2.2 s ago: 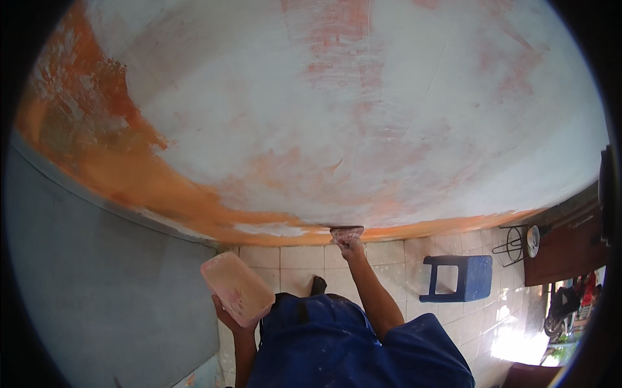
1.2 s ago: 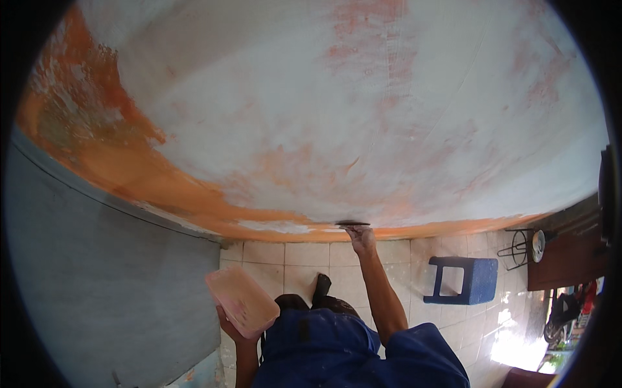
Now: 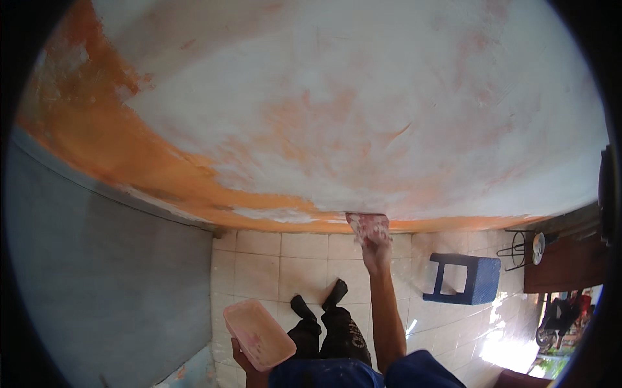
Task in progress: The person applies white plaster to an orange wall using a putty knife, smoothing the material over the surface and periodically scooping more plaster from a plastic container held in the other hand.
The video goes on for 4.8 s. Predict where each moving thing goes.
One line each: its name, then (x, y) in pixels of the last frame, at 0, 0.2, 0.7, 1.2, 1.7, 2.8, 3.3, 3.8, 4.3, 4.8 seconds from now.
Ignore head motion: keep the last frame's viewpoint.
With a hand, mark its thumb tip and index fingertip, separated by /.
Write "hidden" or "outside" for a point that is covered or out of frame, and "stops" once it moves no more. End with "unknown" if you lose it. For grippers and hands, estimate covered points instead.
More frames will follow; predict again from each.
pink plastic container: (259, 334) (263, 330) (257, 333) (256, 331) (256, 332) (258, 333) (260, 332) (256, 335) (247, 329) (240, 331)
red plaster-stained putty knife: (368, 227) (369, 249) (362, 215) (365, 252) (380, 218) (350, 237) (377, 236) (376, 213) (335, 247) (363, 205)
left hand: (232, 337)/(247, 323) (235, 332)/(251, 317) (230, 335)/(245, 319) (229, 335)/(245, 319) (229, 336)/(244, 321) (231, 337)/(246, 322) (233, 335)/(248, 319) (229, 338)/(243, 321) (220, 335)/(234, 318) (213, 336)/(231, 318)
right hand: (372, 236)/(376, 226) (370, 262)/(372, 250) (364, 212)/(363, 204) (365, 268)/(367, 250) (385, 231)/(387, 219) (350, 239)/(349, 232) (377, 257)/(378, 246) (384, 217)/(383, 212) (334, 247)/(336, 244) (364, 253)/(367, 236)

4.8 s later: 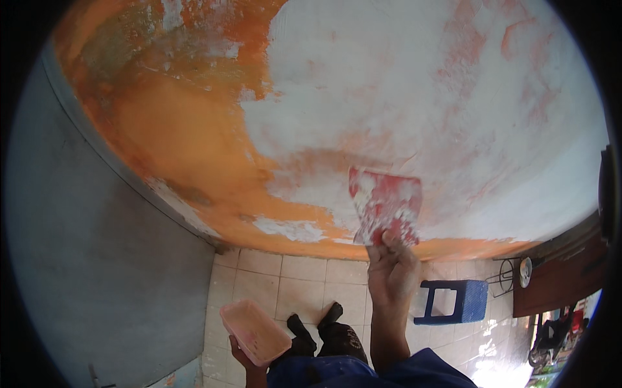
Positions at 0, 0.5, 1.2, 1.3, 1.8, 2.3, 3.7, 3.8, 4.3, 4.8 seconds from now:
pink plastic container: (256, 333) (252, 335) (252, 338) (253, 336) (254, 331) (257, 330) (278, 321) (280, 319) (286, 325) (287, 327)
red plaster-stained putty knife: (385, 205) (328, 219) (317, 258) (318, 245) (317, 255) (305, 268) (304, 320) (305, 322) (301, 349) (288, 334)
left hand: (229, 337)/(246, 321) (227, 338)/(243, 323) (228, 343)/(242, 329) (229, 341)/(243, 326) (228, 335)/(245, 319) (232, 332)/(245, 318) (249, 335)/(269, 305) (252, 335)/(270, 307) (249, 336)/(270, 316) (250, 332)/(273, 313)
right hand: (386, 237)/(387, 226) (332, 215)/(330, 213) (319, 267)/(318, 265) (319, 247)/(320, 241) (321, 267)/(321, 259) (311, 285)/(311, 274) (301, 330)/(308, 332) (303, 333)/(310, 335) (292, 353)/(292, 349) (288, 345)/(290, 340)

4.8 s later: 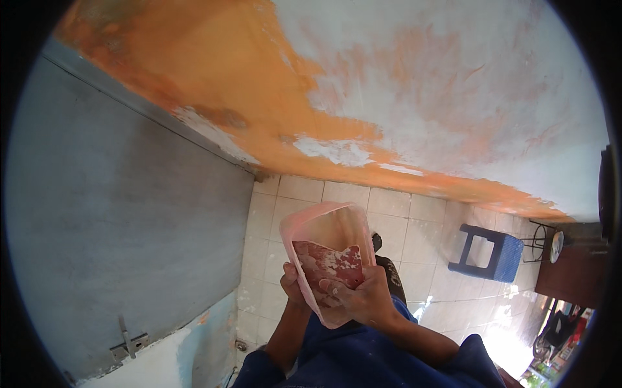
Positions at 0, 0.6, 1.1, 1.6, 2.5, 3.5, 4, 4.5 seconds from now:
pink plastic container: (328, 260) (330, 267) (325, 247) (304, 228) (264, 225) (265, 219) (260, 222) (250, 224)
red plaster-stained putty knife: (328, 269) (353, 262) (409, 230) (370, 190) (373, 156) (363, 165) (370, 151) (375, 142)
left hand: (286, 266)/(313, 243) (293, 263)/(320, 244) (314, 230)/(342, 213) (277, 229)/(293, 212) (241, 226)/(251, 212) (241, 221)/(254, 206) (239, 224)/(251, 210) (237, 226)/(244, 212)
right hand: (328, 283)/(330, 276) (357, 273)/(355, 263) (417, 243)/(407, 224) (370, 193)/(375, 179) (382, 148)/(372, 144) (374, 154)/(367, 146) (370, 145)/(376, 143) (381, 137)/(380, 133)

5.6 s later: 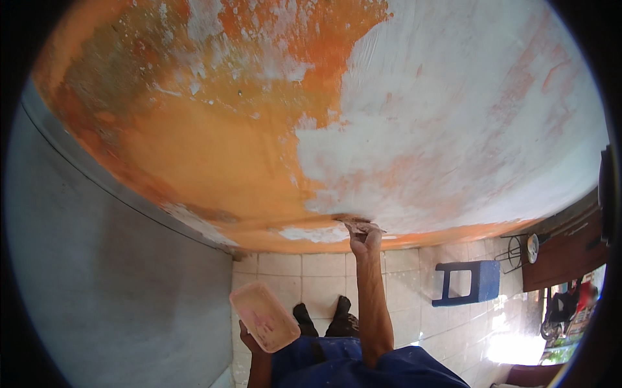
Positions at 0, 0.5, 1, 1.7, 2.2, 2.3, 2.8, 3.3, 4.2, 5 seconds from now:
pink plastic container: (264, 316) (266, 324) (266, 324) (265, 317) (261, 322) (260, 320) (259, 323) (258, 313) (250, 295) (250, 322)
red plaster-stained putty knife: (361, 226) (360, 229) (349, 240) (352, 238) (331, 230) (334, 226) (336, 230) (332, 229) (330, 224) (332, 247)
left hand: (240, 322)/(251, 304) (246, 326)/(254, 314) (239, 327)/(254, 311) (239, 324)/(250, 307) (261, 328)/(251, 312) (272, 325)/(252, 310) (238, 325)/(248, 315) (238, 317)/(247, 306) (232, 305)/(238, 290) (234, 331)/(240, 315)
right hand: (359, 224)/(361, 216) (360, 236)/(368, 217) (348, 239)/(358, 223) (348, 241)/(353, 230) (325, 228)/(327, 224) (326, 223)/(328, 219) (334, 234)/(341, 218) (328, 230)/(331, 220) (331, 221)/(331, 213) (335, 245)/(336, 240)

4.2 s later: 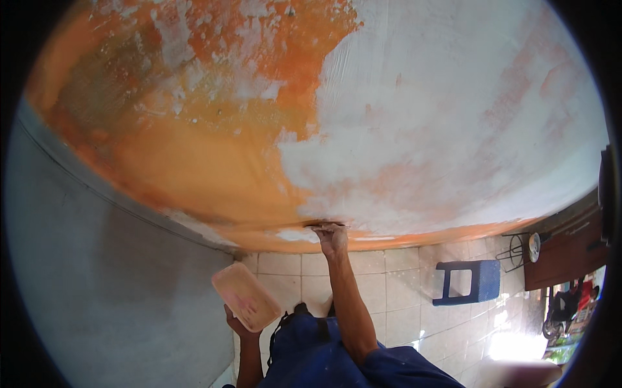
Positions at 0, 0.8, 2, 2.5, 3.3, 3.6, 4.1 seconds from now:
pink plastic container: (247, 297) (247, 323) (243, 332) (241, 331) (235, 333) stops
red plaster-stained putty knife: (326, 228) (329, 249) (330, 241) (329, 235) (335, 228) (346, 243) (336, 228)
left hand: (229, 306)/(235, 291) (231, 332)/(237, 316) (250, 339)/(235, 326) (226, 339)/(230, 326) (227, 340)/(226, 327) (226, 342)/(227, 330) (222, 339)/(226, 325)
right hand: (326, 225)/(326, 217) (331, 247)/(333, 242) (329, 240)/(330, 233) (329, 234)/(331, 230) (338, 229)/(341, 220) (349, 251)/(355, 236) (340, 228)/(343, 219)

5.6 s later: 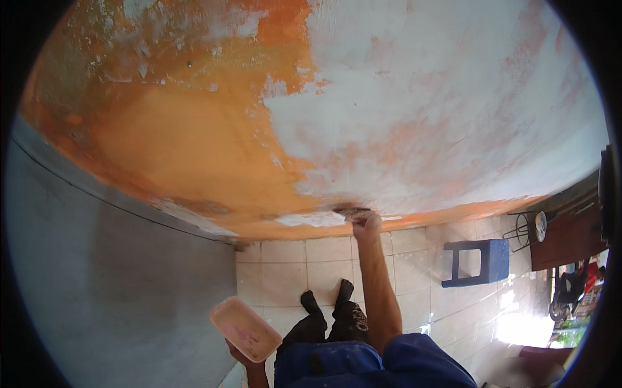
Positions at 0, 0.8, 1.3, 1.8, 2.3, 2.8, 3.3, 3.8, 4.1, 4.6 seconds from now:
red plaster-stained putty knife: (355, 214) (359, 216) (374, 214) (365, 211) (377, 234) (377, 201) (349, 215) (365, 229) (355, 229) (367, 213)
left hand: (237, 337)/(235, 322) (231, 338)/(232, 323) (233, 339)/(232, 325) (252, 339)/(233, 325) (231, 339)/(231, 323) (235, 335)/(237, 321) (233, 335)/(233, 321) (230, 336)/(231, 318) (239, 335)/(233, 320) (254, 331)/(231, 319)
right hand: (362, 220)/(363, 211) (364, 216)/(365, 209) (381, 223)/(382, 207) (365, 211)/(367, 208) (381, 245)/(384, 224) (385, 204)/(383, 195) (358, 221)/(353, 211) (371, 245)/(372, 225) (360, 228)/(363, 219) (368, 229)/(371, 213)

